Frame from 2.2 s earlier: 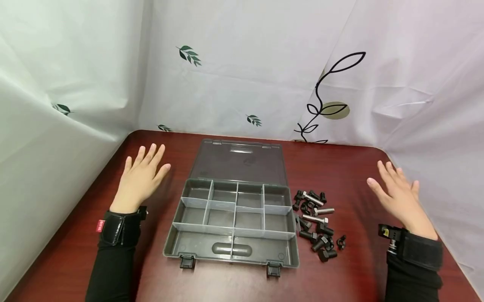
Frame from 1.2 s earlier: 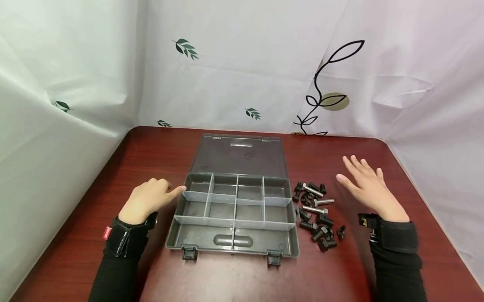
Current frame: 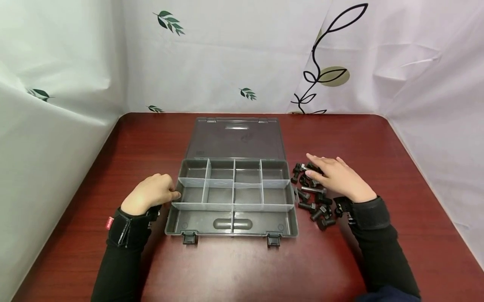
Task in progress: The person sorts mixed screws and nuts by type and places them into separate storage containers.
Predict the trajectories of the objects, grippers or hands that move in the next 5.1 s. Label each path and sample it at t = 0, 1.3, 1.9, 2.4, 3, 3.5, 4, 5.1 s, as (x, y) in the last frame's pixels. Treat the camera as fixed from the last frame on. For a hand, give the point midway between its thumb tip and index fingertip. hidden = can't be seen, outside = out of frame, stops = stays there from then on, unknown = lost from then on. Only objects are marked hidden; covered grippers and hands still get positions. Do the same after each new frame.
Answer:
right hand: (310, 165) (305, 180) (304, 180) (305, 180) (303, 181) (302, 180) (304, 174) (283, 171)

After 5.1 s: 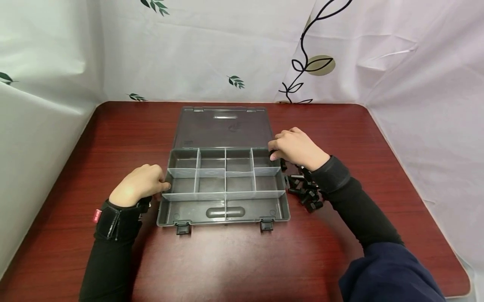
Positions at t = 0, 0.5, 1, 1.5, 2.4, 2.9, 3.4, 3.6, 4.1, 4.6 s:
right hand: (275, 159) (267, 159) (264, 155) (273, 154) (291, 150) (301, 149) (310, 150) (312, 152) (313, 155) (313, 157)

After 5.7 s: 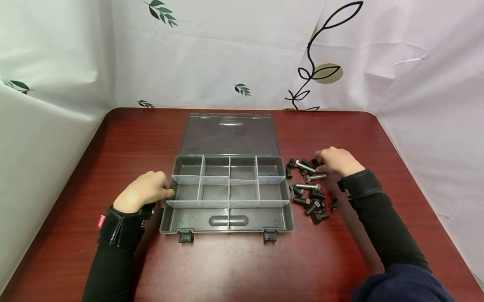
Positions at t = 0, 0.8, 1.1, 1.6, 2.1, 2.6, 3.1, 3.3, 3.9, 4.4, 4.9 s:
short black hex bolt: (315, 163) (314, 158) (307, 155) (288, 150) (271, 151) (255, 156) (244, 161) (242, 161) (233, 172) stops
right hand: (318, 165) (317, 159) (311, 157) (291, 153) (274, 152) (258, 159) (246, 165) (243, 165) (238, 165) (241, 162) (256, 158)

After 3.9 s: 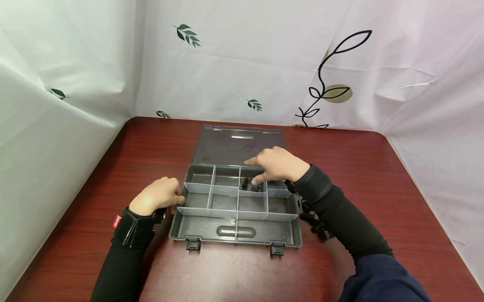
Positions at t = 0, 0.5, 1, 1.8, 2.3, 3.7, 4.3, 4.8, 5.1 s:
right hand: (251, 175) (254, 172) (268, 169) (298, 161) (311, 163) (319, 178) stops

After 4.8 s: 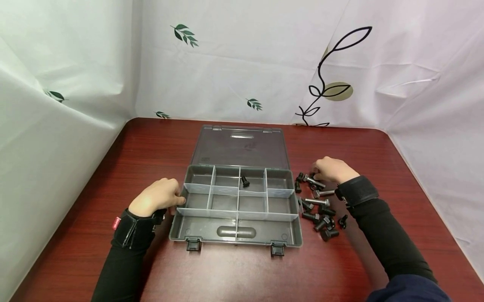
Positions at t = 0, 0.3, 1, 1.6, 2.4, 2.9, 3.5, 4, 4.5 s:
small black bolt: (314, 175) (314, 174) (316, 175) (315, 171) (306, 164) (295, 162) (282, 162) (269, 164) (260, 165)
right hand: (319, 179) (319, 179) (322, 177) (322, 176) (313, 168) (301, 164) (291, 164) (277, 165) (267, 168)

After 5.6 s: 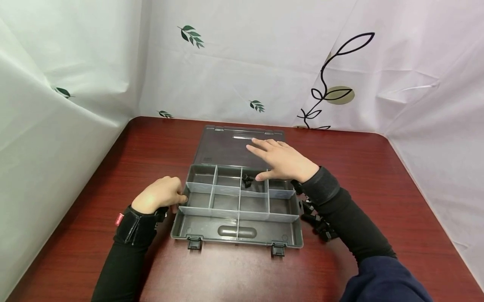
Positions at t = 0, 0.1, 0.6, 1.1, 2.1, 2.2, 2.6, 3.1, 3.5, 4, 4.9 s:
right hand: (253, 164) (256, 164) (275, 158) (295, 156) (314, 166) (316, 168) (319, 175) (318, 182) stops

